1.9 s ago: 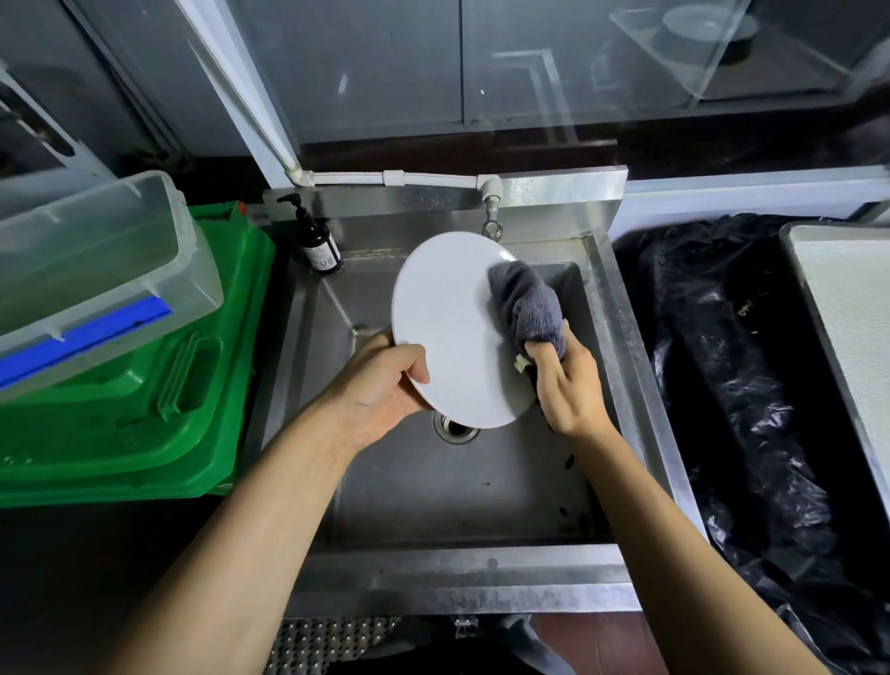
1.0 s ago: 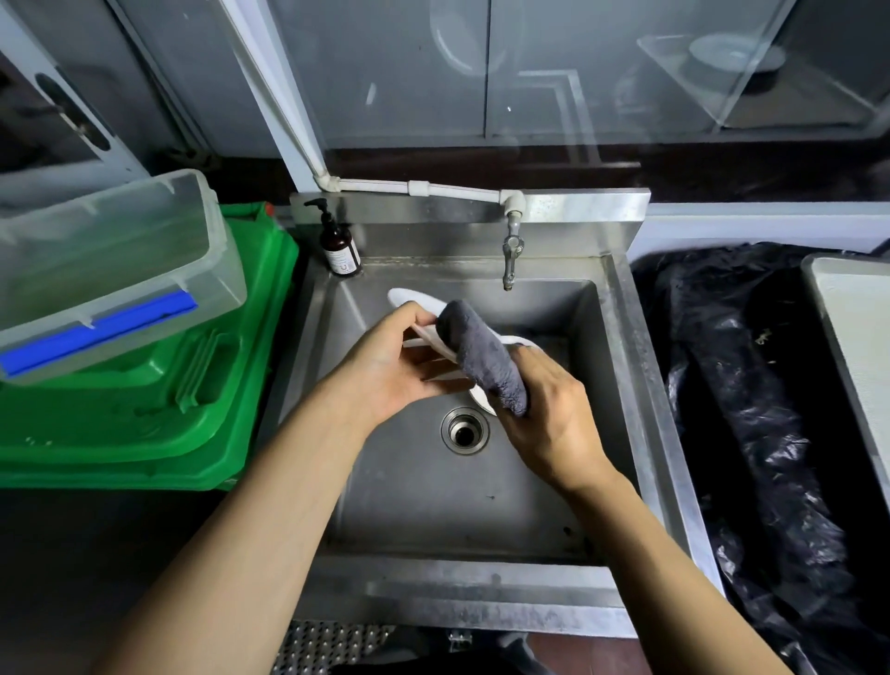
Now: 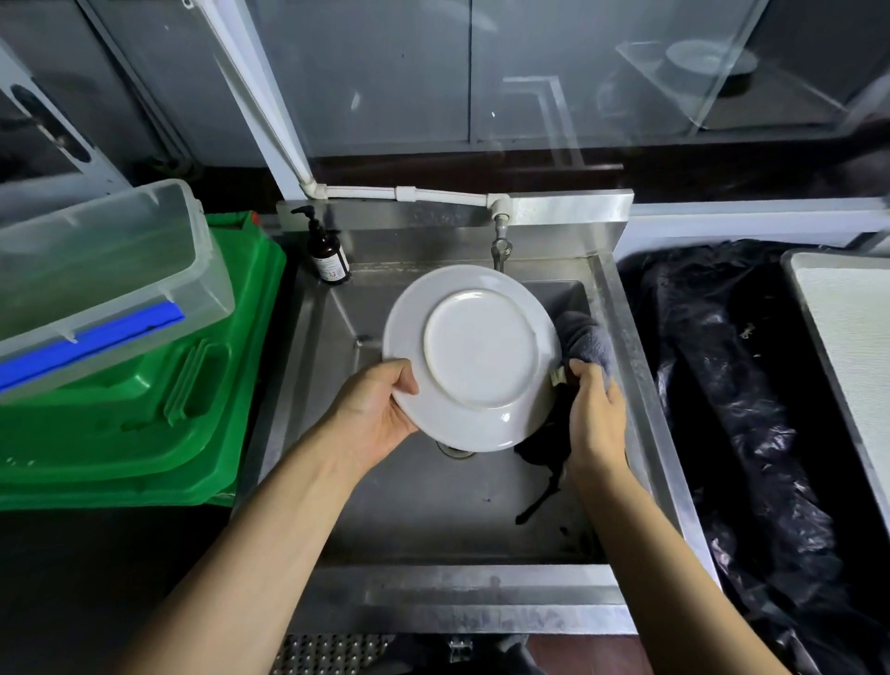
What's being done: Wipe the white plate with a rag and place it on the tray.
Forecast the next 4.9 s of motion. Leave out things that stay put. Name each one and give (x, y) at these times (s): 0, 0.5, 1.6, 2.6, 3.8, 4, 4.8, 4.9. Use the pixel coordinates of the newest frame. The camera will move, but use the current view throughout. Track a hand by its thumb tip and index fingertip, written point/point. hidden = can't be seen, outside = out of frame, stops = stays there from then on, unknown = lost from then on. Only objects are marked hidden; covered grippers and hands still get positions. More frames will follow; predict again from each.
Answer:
white plate: (473, 358) (476, 381) (466, 360) (458, 338) (492, 391) (485, 387) (450, 315) (443, 311)
gray rag: (573, 376) (501, 322) (468, 351) (539, 321) (459, 312) (483, 298) (470, 387) (482, 385)
left hand: (417, 394)/(433, 355) (432, 415)/(442, 400) (425, 369)/(444, 344) (431, 382)/(448, 349) (445, 408)/(467, 384) (443, 412)/(458, 384) (417, 349)/(427, 337) (406, 353)/(415, 324)
right hand: (572, 368)/(558, 378) (504, 353)/(504, 297) (484, 398)/(455, 387) (520, 356)/(524, 314) (455, 344)/(440, 299) (488, 318)/(472, 298) (450, 450)/(449, 384) (466, 446)/(466, 385)

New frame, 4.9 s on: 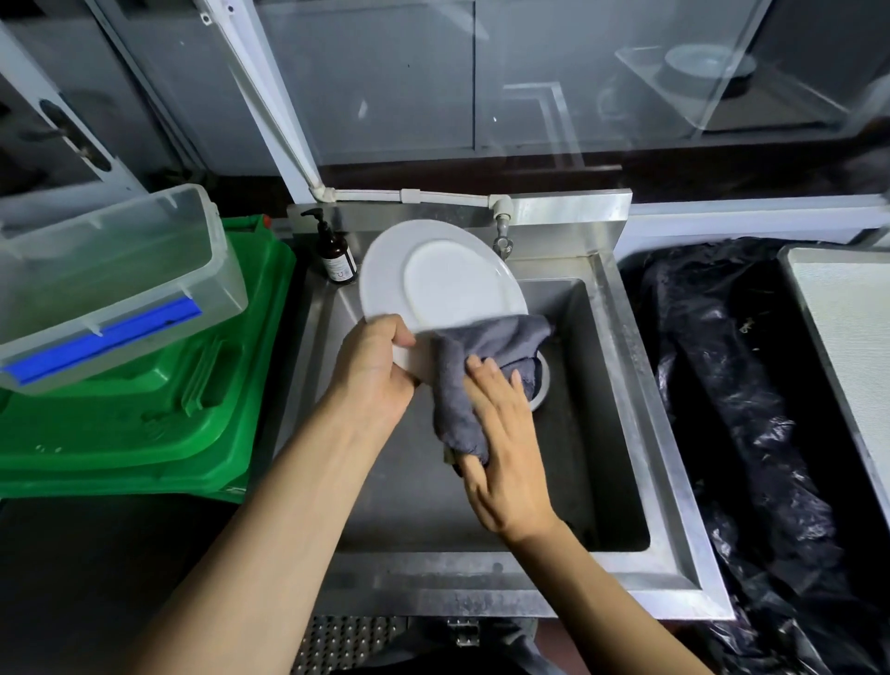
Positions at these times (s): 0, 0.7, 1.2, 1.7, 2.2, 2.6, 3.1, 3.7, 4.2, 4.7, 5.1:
white plate: (444, 301) (459, 296) (459, 312) (476, 301) (437, 322) (459, 350) (510, 389) (559, 390) (576, 383) (654, 391) (795, 393)
gray rag: (480, 369) (514, 392) (523, 392) (546, 328) (459, 373) (522, 341) (635, 359) (656, 442) (665, 485) stops
left hand: (409, 340)/(417, 313) (416, 342)/(419, 306) (408, 281)/(406, 287) (423, 301)/(417, 309) (424, 330)/(428, 336) (407, 313)/(425, 322) (457, 344)/(476, 349) (522, 398)/(529, 367) (529, 396)/(548, 366) (577, 360)/(603, 343) (728, 356)/(751, 340)
right hand: (465, 425)/(466, 369) (515, 334)/(509, 330) (524, 330)/(510, 333) (498, 336)/(508, 336) (466, 409)/(472, 391) (511, 384)/(513, 379) (641, 368)/(646, 363) (649, 473)/(650, 448) (668, 388)/(652, 392) (766, 402)/(752, 395) outside

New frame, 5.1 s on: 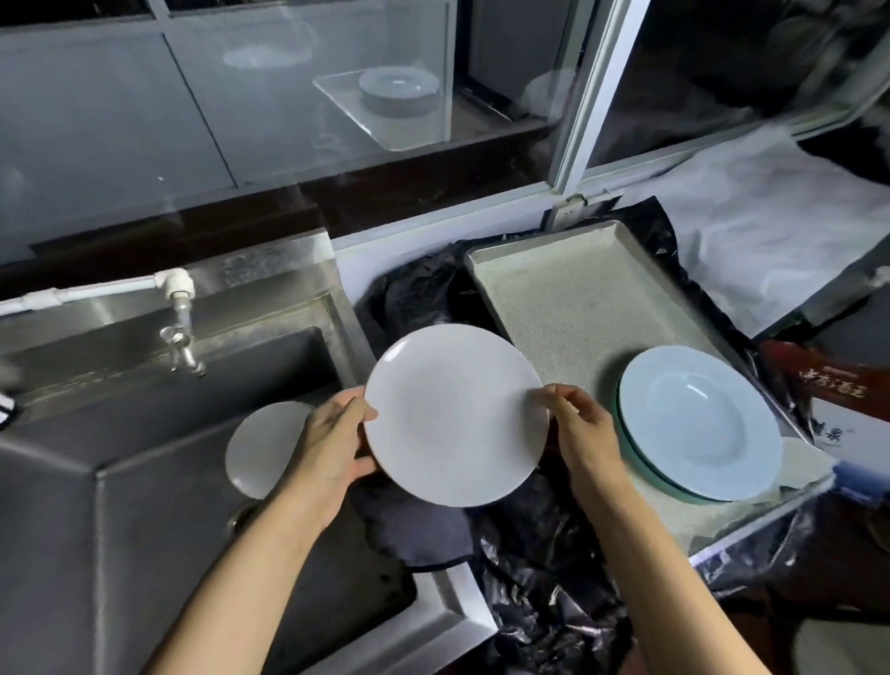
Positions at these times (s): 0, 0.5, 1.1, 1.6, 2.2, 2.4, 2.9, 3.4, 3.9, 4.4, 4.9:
white plate: (456, 415) (571, 338) (587, 308) stops
left hand: (377, 409)/(394, 385) (512, 328)/(528, 323) (549, 308)/(559, 306) (544, 307)/(552, 297) (447, 371)/(471, 348) (390, 418)/(416, 391) (206, 554)/(233, 524) (200, 549)/(214, 521) (236, 490)/(227, 468) (237, 484)/(242, 468) (230, 499)/(228, 484)
right hand: (545, 392)/(538, 394) (643, 316)/(628, 312) (641, 285)/(635, 285) (619, 290)/(613, 281) (506, 323)/(497, 312) (454, 350)/(442, 341) (319, 477)/(301, 472) (298, 492)/(287, 480) (325, 453)/(335, 437) (320, 449)/(328, 443) (315, 447)/(318, 440)

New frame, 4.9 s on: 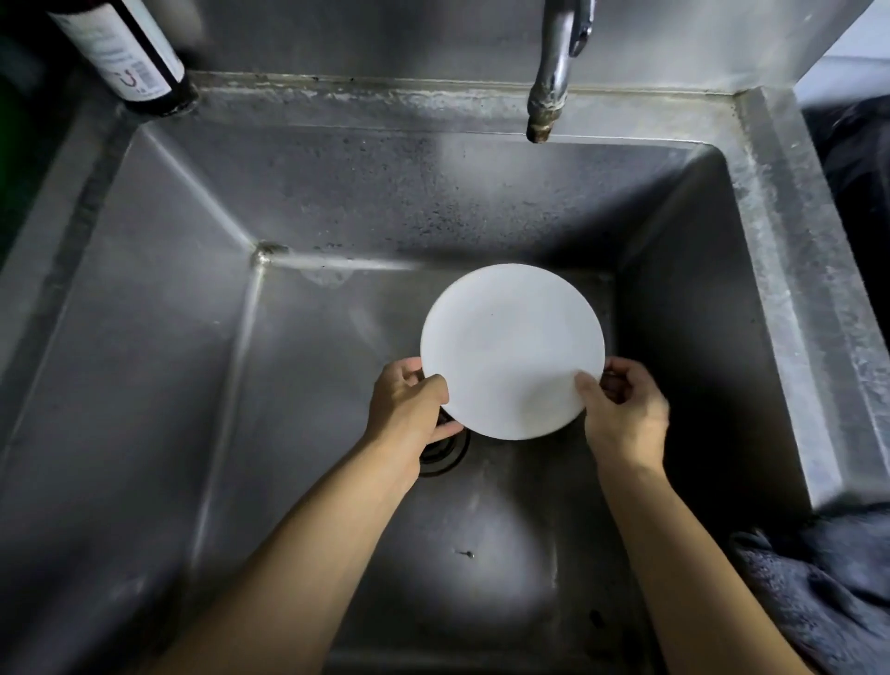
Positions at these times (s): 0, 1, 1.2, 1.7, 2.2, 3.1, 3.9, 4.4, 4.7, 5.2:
gray rag: (823, 592) (823, 592) (823, 592) (823, 592) (817, 580) outside (415, 467) (584, 417) (457, 478) outside
white plate: (512, 351) (385, 468) (379, 471) (397, 492) (521, 651) hidden hidden hidden hidden hidden
left hand: (437, 395)/(436, 365) (308, 514)/(311, 511) (323, 526)/(338, 505) outside/(395, 515) outside/(500, 627) unknown
right hand: (586, 374)/(597, 365) (477, 428)/(470, 432) (485, 462)/(475, 447) (569, 526)/(565, 489) outside unknown

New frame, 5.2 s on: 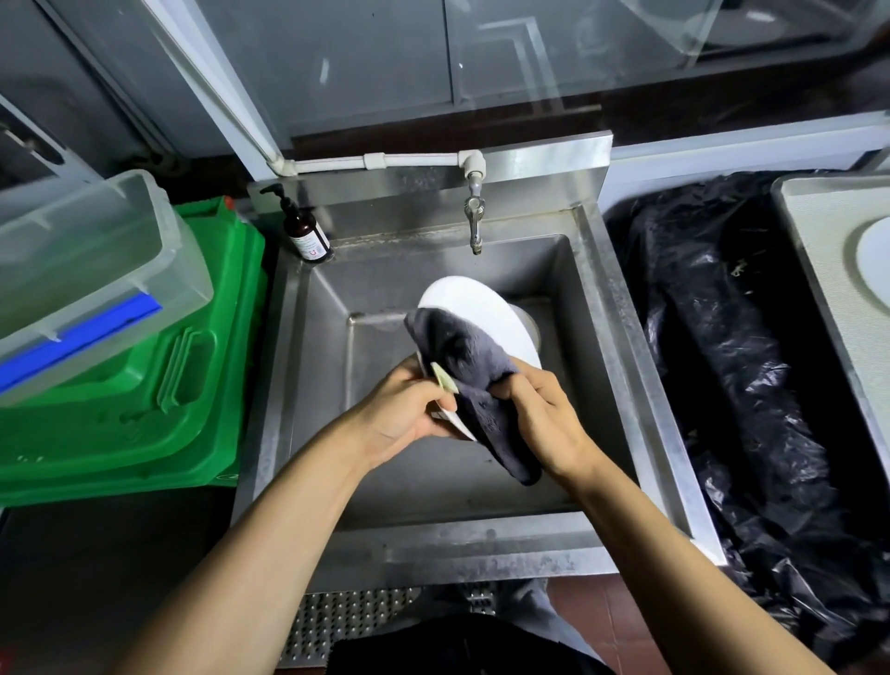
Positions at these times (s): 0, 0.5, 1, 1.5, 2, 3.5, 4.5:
gray rag: (470, 373) (529, 336) (500, 297) (503, 298) (448, 338) (491, 333) (555, 371)
white plate: (478, 355) (485, 357) (484, 355) (483, 352) (473, 341) (431, 326) (461, 338)
left hand: (447, 402)/(470, 383) (449, 397)/(474, 367) (452, 398)/(472, 370) (453, 395)/(472, 371) (434, 391)/(453, 370) (419, 299)/(434, 337) (427, 383)/(440, 341)
right hand: (498, 387)/(493, 406) (549, 360)/(528, 327) (509, 324)/(499, 291) (499, 331)/(482, 309) (469, 363)/(460, 372) (476, 345)/(488, 352) (551, 340)/(545, 338)

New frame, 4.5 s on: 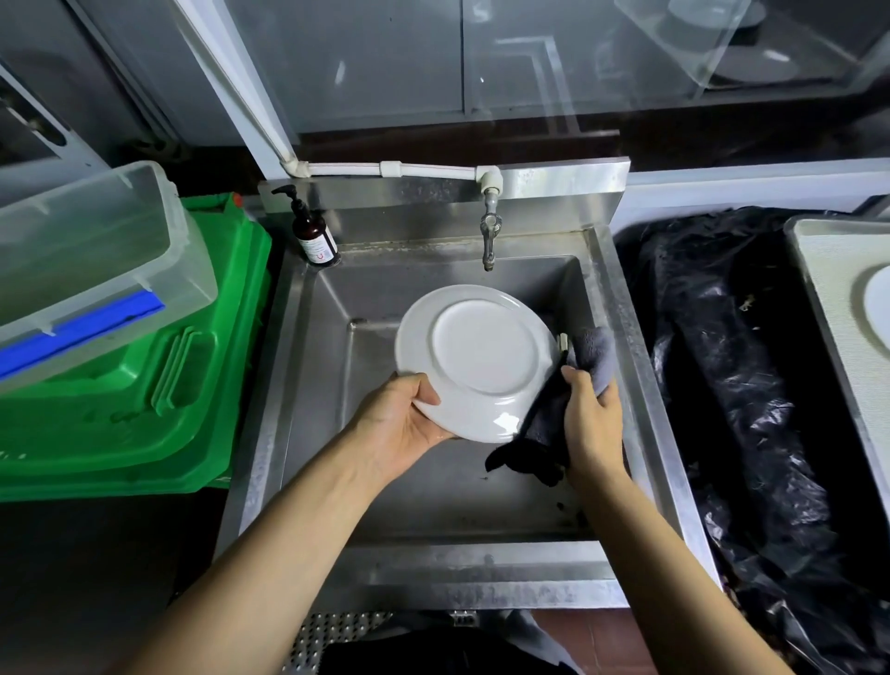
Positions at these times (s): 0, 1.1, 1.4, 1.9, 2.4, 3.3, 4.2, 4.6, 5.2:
gray rag: (563, 397) (461, 342) (473, 358) (541, 353) (484, 326) (541, 307) (531, 322) (470, 362) (483, 366)
white plate: (477, 362) (478, 388) (472, 354) (456, 339) (461, 339) (477, 357) (450, 338) (458, 308) (451, 317)
left hand: (440, 406)/(454, 363) (445, 396)/(466, 379) (445, 350)/(469, 344) (423, 383)/(435, 340) (426, 389)/(454, 347) (439, 405)/(458, 380) (411, 382)/(435, 337) (436, 344)/(447, 334) (412, 366)/(419, 345)
right hand: (567, 369)/(561, 365) (477, 365)/(446, 347) (489, 390)/(465, 384) (541, 382)/(528, 370) (478, 358)/(482, 316) (538, 306)/(522, 293) (527, 342)/(522, 317) (447, 410)/(451, 350) (473, 402)/(473, 356)

